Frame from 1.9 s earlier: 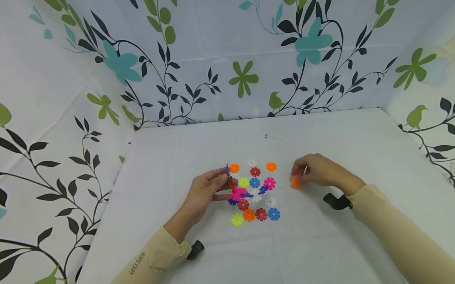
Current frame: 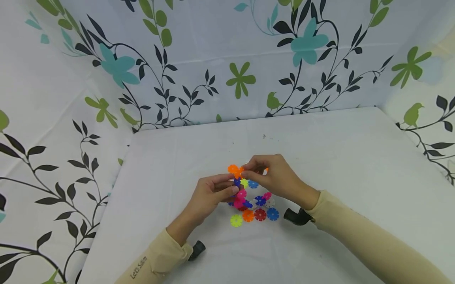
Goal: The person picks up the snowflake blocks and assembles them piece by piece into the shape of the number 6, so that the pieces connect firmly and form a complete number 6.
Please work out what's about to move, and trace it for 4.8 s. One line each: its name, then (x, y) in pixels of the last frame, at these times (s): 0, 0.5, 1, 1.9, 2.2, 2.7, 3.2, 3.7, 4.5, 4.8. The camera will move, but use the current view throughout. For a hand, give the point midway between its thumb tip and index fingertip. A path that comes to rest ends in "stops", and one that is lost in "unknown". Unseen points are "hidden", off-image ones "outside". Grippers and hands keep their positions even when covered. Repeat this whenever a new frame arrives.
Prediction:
multicolored snowflake block chain: (242, 200) (241, 207) (239, 207) (236, 210) (236, 210) (235, 216) (238, 216) (236, 217) stops
orange snowflake block: (239, 173) (236, 178) (227, 176) (226, 176) (226, 177) (230, 180) (235, 181) (234, 180) (232, 181) (229, 184)
orange snowflake block: (267, 170) (267, 170) (267, 170) (269, 167) (270, 167) (257, 169) (243, 173) (241, 174) (239, 176) (236, 179)
left hand: (234, 183) (232, 180) (224, 177) (224, 178) (224, 178) (227, 182) (230, 181) (230, 180) (228, 180) (226, 183)
right hand: (239, 175) (240, 168) (263, 145) (267, 167) (267, 167) (256, 169) (243, 174) (241, 175) (238, 179) (237, 178)

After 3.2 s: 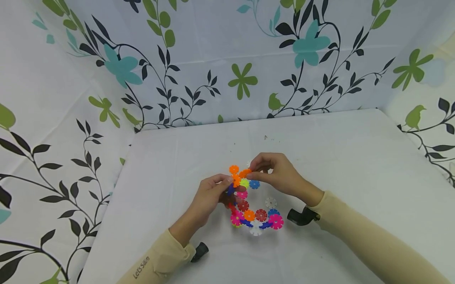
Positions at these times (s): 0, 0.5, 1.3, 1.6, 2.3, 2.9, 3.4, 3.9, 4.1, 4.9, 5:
multicolored snowflake block chain: (240, 216) (237, 217) (238, 216) (236, 218) (232, 209) (233, 202) (235, 202) (236, 202) (238, 203) (238, 208) (239, 208)
orange snowflake block: (236, 181) (235, 180) (234, 181) (231, 184) (218, 182) (213, 185) (215, 187) (225, 188) stops
orange snowflake block: (245, 173) (243, 174) (241, 176) (238, 179) (222, 174) (217, 176) (218, 178) (226, 180) stops
light blue snowflake block: (274, 213) (274, 213) (274, 213) (274, 213) (274, 213) (273, 214) (264, 196) (243, 171) (237, 171) stops
left hand: (231, 181) (232, 180) (229, 180) (227, 183) (219, 176) (215, 176) (215, 177) (223, 182) stops
right hand: (245, 174) (243, 175) (239, 179) (239, 178) (267, 205) (269, 216) (259, 194) (244, 171) (238, 170) stops

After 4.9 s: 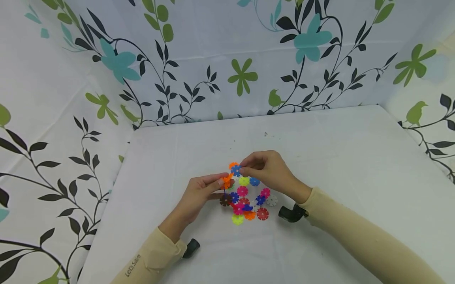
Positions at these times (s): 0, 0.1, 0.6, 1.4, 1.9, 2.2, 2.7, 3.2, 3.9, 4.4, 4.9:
multicolored snowflake block chain: (239, 206) (239, 206) (238, 208) (236, 212) (236, 213) (236, 213) (235, 215) stops
orange snowflake block: (226, 188) (226, 188) (225, 188) (219, 188) (217, 190) (215, 191) (215, 193) (220, 194) (219, 193) (222, 191) (225, 195)
light blue snowflake block: (236, 170) (236, 171) (237, 172) (231, 175) (226, 175) (225, 176) (224, 177) (229, 177) (231, 176) (231, 173) (233, 177)
white snowflake block: (272, 200) (272, 200) (272, 200) (272, 200) (272, 200) (271, 200) (268, 191) (253, 169) (240, 172) (239, 170) (241, 174)
right hand: (236, 170) (237, 170) (237, 172) (247, 168) (270, 197) (267, 200) (266, 190) (251, 171) (241, 175) stops

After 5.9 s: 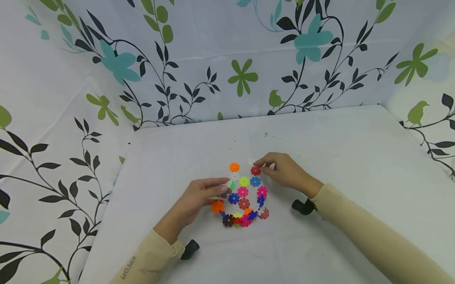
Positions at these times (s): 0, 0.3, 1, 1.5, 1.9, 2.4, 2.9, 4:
orange snowflake block: (218, 209) (217, 209) (217, 208) (216, 209) (217, 209) (218, 206) (220, 203) (222, 219)
light blue snowflake block: (223, 195) (222, 194) (219, 191) (220, 189) (220, 189) (221, 187) (223, 184) (217, 201)
white snowflake block: (229, 185) (225, 188) (226, 190) (228, 186) (229, 186) (230, 184) (231, 180) (221, 193)
light blue snowflake block: (255, 181) (255, 181) (256, 181) (250, 173) (239, 175) (236, 177) (238, 175) (226, 186)
right hand: (253, 168) (252, 178) (251, 183) (248, 171) (238, 173) (237, 175) (237, 176) (252, 168)

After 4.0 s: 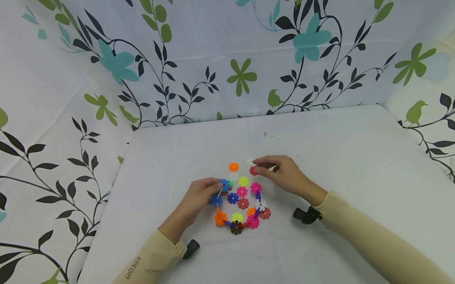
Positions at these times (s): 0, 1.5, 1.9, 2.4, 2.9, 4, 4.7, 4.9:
red snowflake block: (265, 213) (267, 213) (256, 195) (244, 176) (237, 179) (236, 183) (228, 182) (228, 182)
right hand: (251, 168) (265, 212) (255, 194) (244, 179) (238, 181) (243, 180) (251, 171) (251, 170)

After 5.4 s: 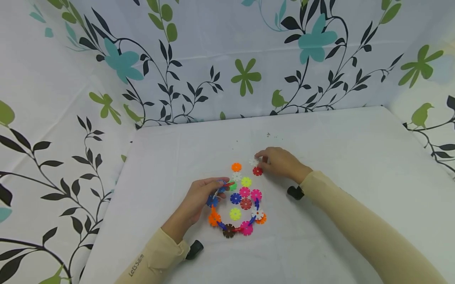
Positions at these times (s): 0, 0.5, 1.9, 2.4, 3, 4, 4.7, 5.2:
orange snowflake block: (215, 220) (215, 221) (218, 218) (219, 218) (220, 220) (224, 222) stops
orange snowflake block: (213, 211) (214, 211) (216, 209) (217, 209) (219, 211) (221, 214) stops
light blue snowflake block: (213, 201) (213, 202) (217, 199) (218, 199) (220, 203) stops
white snowflake block: (254, 162) (254, 162) (242, 174) (241, 177) (241, 181) stops
left hand: (222, 182) (223, 184) (226, 179) (227, 179) (231, 183) stops
right hand: (253, 162) (251, 161) (240, 172) (240, 176) (241, 181) stops

